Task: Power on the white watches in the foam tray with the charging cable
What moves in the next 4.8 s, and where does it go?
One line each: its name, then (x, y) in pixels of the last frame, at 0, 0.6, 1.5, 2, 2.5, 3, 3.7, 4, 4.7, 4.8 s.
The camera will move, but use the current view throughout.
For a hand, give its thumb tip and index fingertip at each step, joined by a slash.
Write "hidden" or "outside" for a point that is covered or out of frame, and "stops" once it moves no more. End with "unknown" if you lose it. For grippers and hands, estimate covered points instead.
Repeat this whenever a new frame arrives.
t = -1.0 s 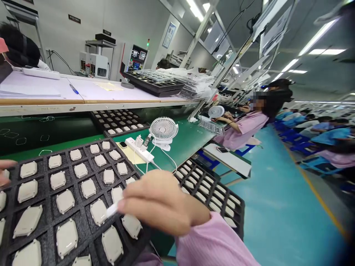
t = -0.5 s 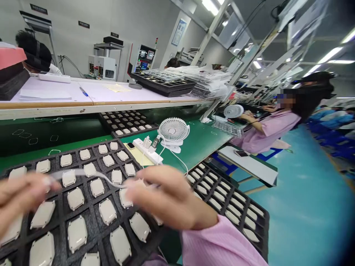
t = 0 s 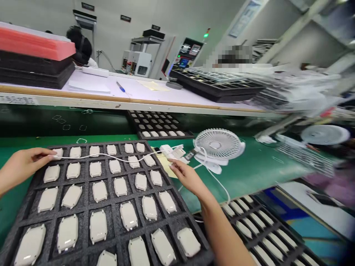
white charging cable: (105, 154) (115, 146) (107, 144) (109, 144) (109, 145) (110, 147) (109, 149) (108, 150) (103, 142) (106, 140)
white charging cable: (170, 162) (150, 142) (148, 146) (147, 143) (146, 143) (147, 144) (148, 146) (148, 146) (134, 149) (133, 150)
left hand: (58, 157)/(57, 157) (59, 157)/(60, 160) (65, 149)/(59, 152) (62, 147)/(61, 150) unknown
right hand: (171, 164)/(166, 163) (149, 144)/(148, 143) (152, 145)/(147, 147) (148, 142)/(144, 146) (148, 145)/(145, 148) (148, 147)/(146, 149) (148, 148)/(147, 150) (148, 148)/(148, 151) (139, 147)/(136, 149) (137, 149)/(133, 151)

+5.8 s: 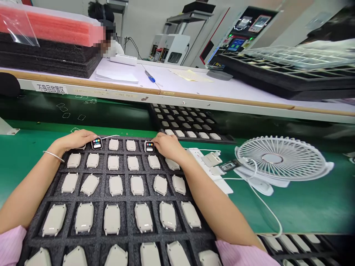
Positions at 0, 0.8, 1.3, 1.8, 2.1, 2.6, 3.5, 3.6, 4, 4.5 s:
white charging cable: (113, 136) (113, 137) (123, 139) (134, 131) (131, 136) (133, 132) (126, 123) (128, 121) (130, 155) (135, 152)
white charging cable: (152, 142) (134, 144) (135, 139) (176, 160) (176, 161) (177, 160) (140, 138) (149, 140) (183, 156) (178, 165)
left hand: (102, 137)/(98, 144) (101, 138)/(97, 144) (108, 138)/(108, 138) (113, 148)/(116, 143) (118, 139)/(114, 143) (117, 139)/(115, 145) (94, 114)/(94, 113) (86, 113)/(86, 112) (77, 161)/(75, 164) (79, 160)/(75, 154)
right hand: (155, 142)/(152, 148) (138, 144)/(134, 146) (139, 142)/(135, 144) (138, 142)/(135, 144) (137, 142)/(135, 145) (138, 142)/(135, 146) (146, 139)/(142, 140) (152, 141)/(149, 143) (187, 160)/(184, 159) (184, 165)/(177, 166)

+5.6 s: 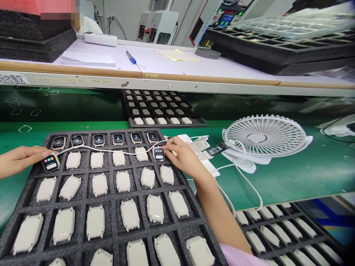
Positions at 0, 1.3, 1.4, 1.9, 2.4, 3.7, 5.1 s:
white charging cable: (111, 151) (117, 152) (120, 153) (107, 147) (126, 133) (124, 131) (131, 131)
white charging cable: (163, 148) (145, 157) (146, 157) (147, 150) (145, 149) (122, 161) (171, 170)
left hand: (50, 155)/(56, 156) (55, 155)/(58, 158) (56, 156)/(54, 161) (52, 140)/(53, 141) (77, 166)/(78, 162) (77, 152)/(72, 163) (81, 155)/(78, 160)
right hand: (164, 149)/(159, 150) (150, 156)/(147, 158) (150, 155)/(148, 157) (146, 150)/(144, 154) (145, 150)/(143, 154) (127, 158)/(125, 163) (126, 152)/(123, 155)

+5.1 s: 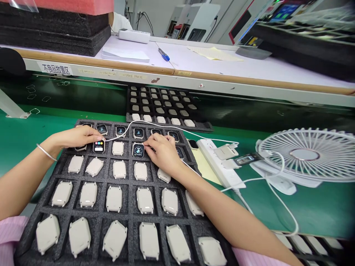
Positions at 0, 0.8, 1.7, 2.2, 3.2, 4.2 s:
white charging cable: (155, 125) (161, 126) (139, 126) (142, 126) (143, 125) (140, 140)
white charging cable: (191, 168) (190, 162) (195, 177) (193, 167) (178, 173) (219, 191)
left hand: (107, 139)/(101, 145) (116, 141)/(115, 142) (124, 136)/(117, 142) (123, 140)/(112, 148) (124, 140)/(117, 145) (79, 151)/(76, 151)
right hand: (146, 145)/(142, 147) (150, 138)/(147, 143) (206, 178)/(197, 179) (196, 167)/(188, 168) (188, 170)/(182, 174) (172, 166)/(167, 167)

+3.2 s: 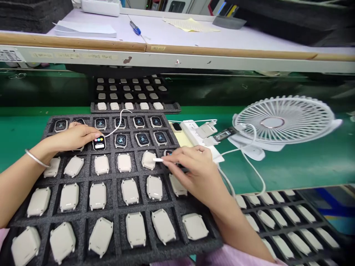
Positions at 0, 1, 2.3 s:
white charging cable: (121, 115) (116, 133) hidden
white charging cable: (159, 160) (196, 171) (187, 179)
left hand: (102, 135)/(98, 140) (47, 155)/(47, 156) unknown
right hand: (166, 156)/(163, 160) (153, 153)/(150, 155) (134, 165)/(131, 172)

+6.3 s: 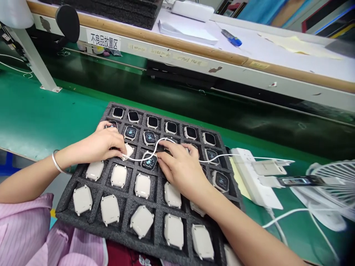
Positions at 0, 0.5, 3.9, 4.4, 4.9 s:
white charging cable: (164, 139) (176, 136) (179, 166) (175, 173) (172, 168)
white charging cable: (272, 222) (277, 222) hidden hidden (271, 214)
white smartwatch: (95, 170) (95, 170) (95, 170) (96, 170) (99, 160)
left hand: (125, 153)/(123, 157) (131, 148)/(133, 145) (107, 157)/(101, 158) (95, 165)/(98, 158) (77, 139)/(94, 136)

